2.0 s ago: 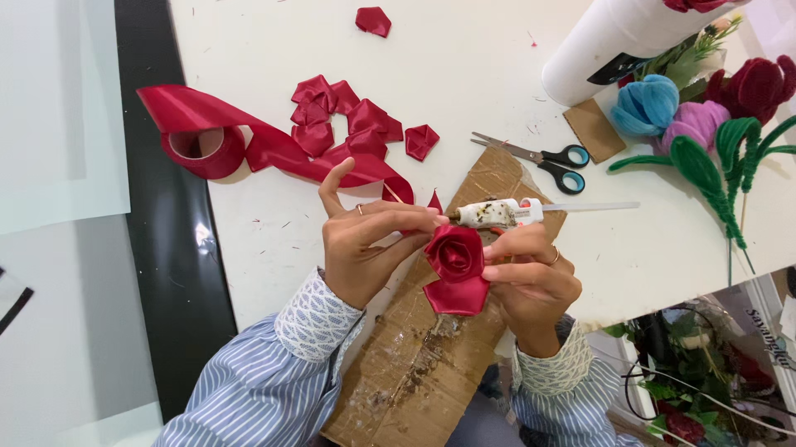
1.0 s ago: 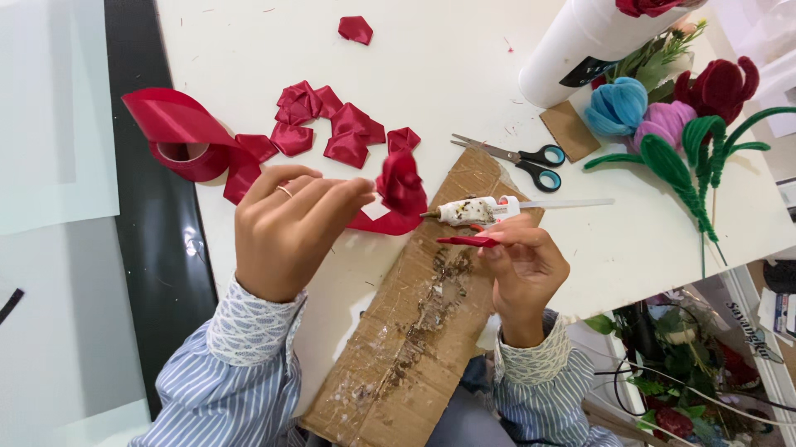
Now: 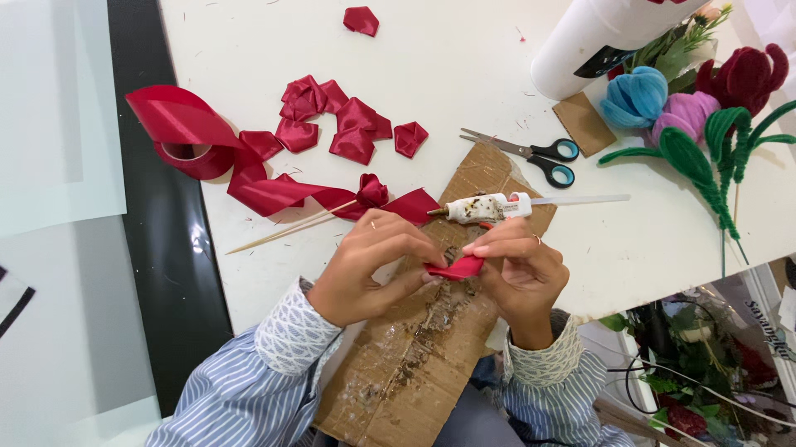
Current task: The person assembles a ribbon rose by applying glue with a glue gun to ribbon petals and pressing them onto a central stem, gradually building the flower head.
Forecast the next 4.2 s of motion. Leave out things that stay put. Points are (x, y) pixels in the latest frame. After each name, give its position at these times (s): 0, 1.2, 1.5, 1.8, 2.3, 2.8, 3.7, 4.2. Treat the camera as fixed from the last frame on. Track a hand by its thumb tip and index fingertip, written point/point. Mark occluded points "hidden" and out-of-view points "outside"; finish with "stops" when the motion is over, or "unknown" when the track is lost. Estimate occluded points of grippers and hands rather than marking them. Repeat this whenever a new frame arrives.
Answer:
folded red ribbon petal: (456, 268) (461, 282) (458, 284) (454, 289) (442, 275) (415, 267) (432, 266) (433, 267)
white hot glue gun with orange trigger: (491, 207) (491, 207) (491, 207) (491, 207) (491, 207) (511, 211) (533, 250) (529, 250)
left hand: (434, 271)/(439, 264) (449, 284)/(451, 257) (450, 286)/(448, 261) (448, 281)/(447, 267) (430, 266)/(429, 254) (411, 253)/(424, 221) (426, 254)/(434, 242) (428, 255)/(431, 246)
right hand: (467, 260)/(477, 252) (455, 294)/(468, 282) (446, 292)/(455, 290) (446, 290)/(453, 290) (494, 251)/(532, 240) (502, 248)/(554, 226) (515, 280)/(569, 246) (519, 278)/(561, 248)

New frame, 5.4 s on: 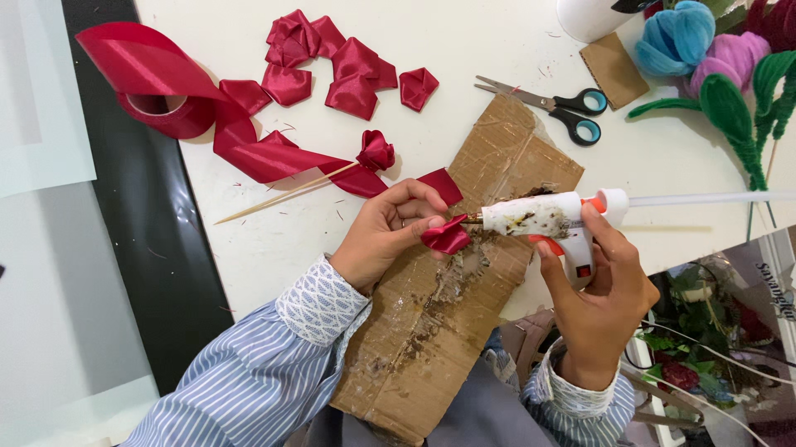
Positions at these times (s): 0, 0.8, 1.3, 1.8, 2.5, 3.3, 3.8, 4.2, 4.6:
folded red ribbon petal: (445, 236) (440, 236) (451, 239) (460, 260) (460, 262) (457, 227) (458, 227) (469, 221) (518, 222)
white hot glue gun with orange trigger: (555, 215) (544, 187) (524, 184) stops
left hand: (441, 223)/(440, 209) (435, 222)/(439, 201) (442, 227)/(440, 197) (457, 254)/(457, 224) (455, 258)/(450, 241) (449, 232)/(445, 204) (442, 226)/(434, 178) (438, 226)/(436, 174) (331, 174)/(316, 159)
right hand: (542, 245)/(591, 212) (528, 224)/(594, 169) (483, 263)/(485, 232) (475, 244)/(484, 241) (472, 245)/(477, 240) (444, 241)/(465, 237) (447, 235)/(461, 235) (460, 234)/(472, 237) (505, 229)/(526, 227)

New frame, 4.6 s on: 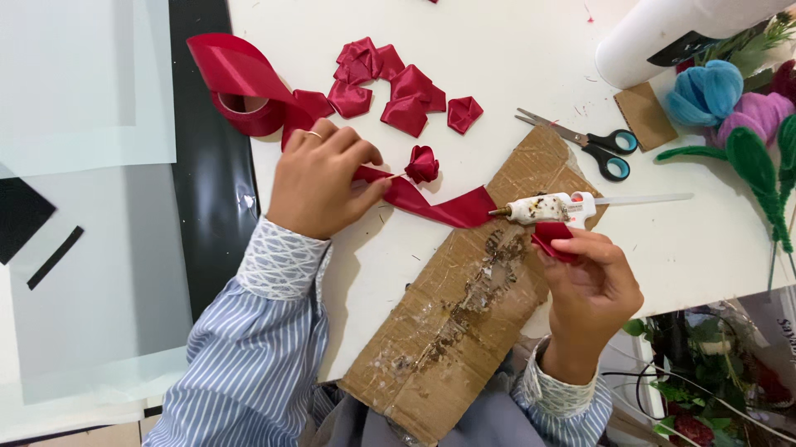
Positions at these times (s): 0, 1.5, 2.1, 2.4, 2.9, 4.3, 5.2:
red ribbon rose on a wooden skewer: (422, 164) (483, 250) (485, 248) (489, 252) (491, 267) (462, 243) (398, 164)
folded red ribbon petal: (553, 240) (508, 266) (514, 265) (522, 262) (525, 263) (521, 253) (526, 280)
left hand: (385, 180)/(374, 165) (466, 236)/(463, 228) (466, 240)/(465, 229) (467, 246)/(465, 233) (475, 246)/(470, 247) (466, 246)/(453, 245) (430, 205)/(425, 190)
right hand: (541, 245)/(561, 245) (478, 273)/(527, 262) (486, 260)/(550, 262) (480, 263)/(529, 225) (490, 281)/(505, 240) (507, 244)/(527, 225) (525, 294)/(555, 269)

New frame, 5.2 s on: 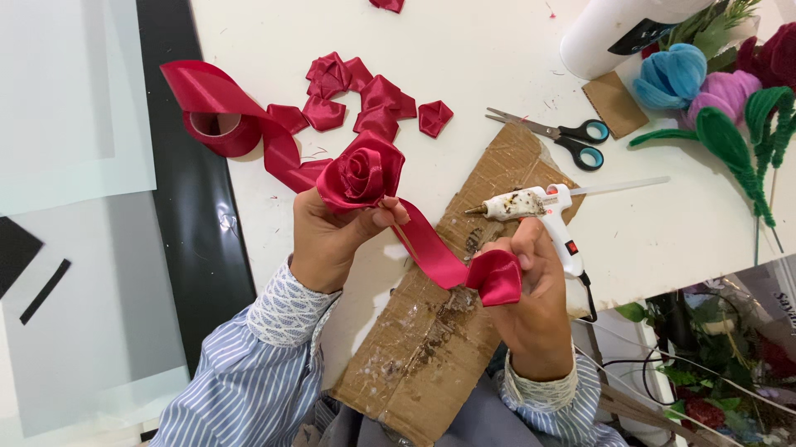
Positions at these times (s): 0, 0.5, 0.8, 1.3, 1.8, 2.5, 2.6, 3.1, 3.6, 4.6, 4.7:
red ribbon rose on a wooden skewer: (361, 175) (368, 188) (369, 190) (399, 170) (422, 188) (429, 201) (423, 200) stops
folded red ribbon petal: (496, 277) (512, 287) (446, 279) (494, 282) (507, 265) (485, 263) (476, 265) (476, 267) (486, 268) stops
white hot glue gun with orange trigger: (531, 202) (531, 202) (531, 202) (531, 202) (531, 202) (531, 202) (531, 202) (527, 206) (554, 200) (597, 229) (596, 230)
left hand: (395, 212)/(390, 198) (399, 229)/(396, 225) (399, 230)/(399, 213) (406, 221)/(414, 202) (457, 259)/(463, 233) (462, 260)/(454, 247) (461, 254)/(454, 238) (464, 250)/(456, 239) (476, 259)/(470, 242) (465, 262)/(457, 239) (463, 260)/(458, 241)
right hand: (494, 291)/(525, 264) (503, 286)/(535, 287) (458, 283)/(487, 285) (492, 287)/(522, 290) (500, 279)/(524, 266) (465, 256)/(517, 264) (464, 254)/(513, 256) (519, 239)/(566, 223) (536, 231)/(575, 215) (584, 270)/(612, 259) (581, 272)/(614, 230)

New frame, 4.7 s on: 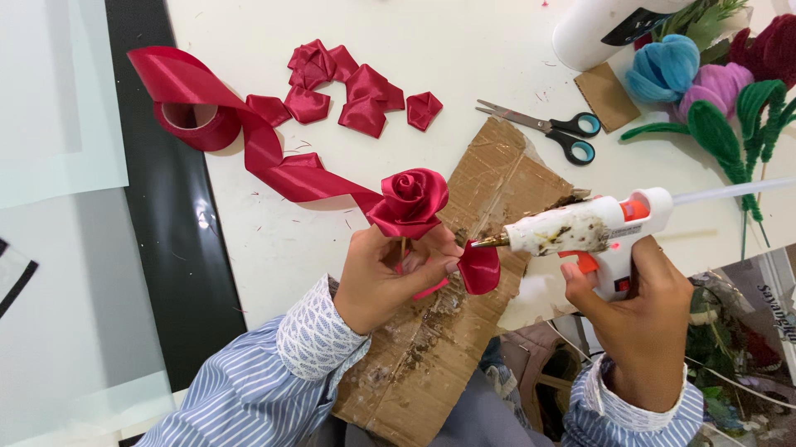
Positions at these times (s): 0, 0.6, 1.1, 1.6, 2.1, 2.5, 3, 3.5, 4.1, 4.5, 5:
white hot glue gun with orange trigger: (588, 226) (593, 228) (594, 229) (602, 233) (611, 233) (635, 228) (586, 247) (587, 248) (586, 251) (587, 250) (590, 257)
right hand: (572, 268)/(606, 226) (578, 269)/(607, 267) (579, 269)/(612, 279) (584, 270)/(615, 270) (591, 270)/(629, 286) (600, 269)/(638, 276) (565, 283)/(597, 276) (568, 277)/(603, 244) (569, 280)/(612, 296) (567, 277)/(600, 248) (572, 286)/(604, 274)

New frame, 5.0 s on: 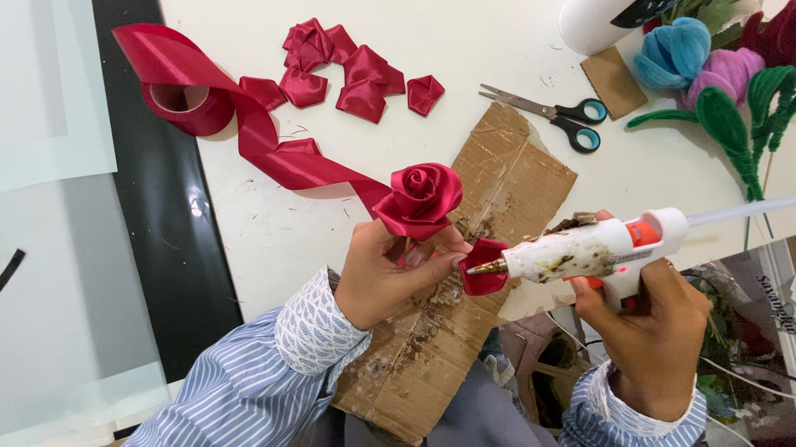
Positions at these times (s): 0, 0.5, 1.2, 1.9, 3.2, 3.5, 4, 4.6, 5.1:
red ribbon rose on a wooden skewer: (420, 199) (420, 197) (414, 193) (416, 200) (424, 203) (414, 203) (421, 209) (424, 212) (427, 217)
folded red ribbon petal: (483, 268) (483, 264) (484, 263) (485, 271) (489, 275) (483, 274) (487, 280) stops
white hot glue gun with orange trigger: (596, 248) (596, 258) (643, 214) (525, 163) stops
left hand: (461, 256)/(457, 243) (458, 254)/(456, 236) (458, 255)/(451, 236) (459, 260)/(452, 242) (465, 267)/(459, 247) (456, 266)/(451, 243) (461, 270)/(455, 250) (463, 271)/(457, 253) (467, 276)/(462, 260)
right hand: (577, 277)/(609, 266) (583, 284)/(611, 233) (609, 272)/(591, 195) (560, 281)/(533, 248) (720, 258)/(740, 237) (495, 287)/(523, 241) (481, 287)/(516, 284) (543, 280)/(565, 273) (491, 268)/(499, 275)

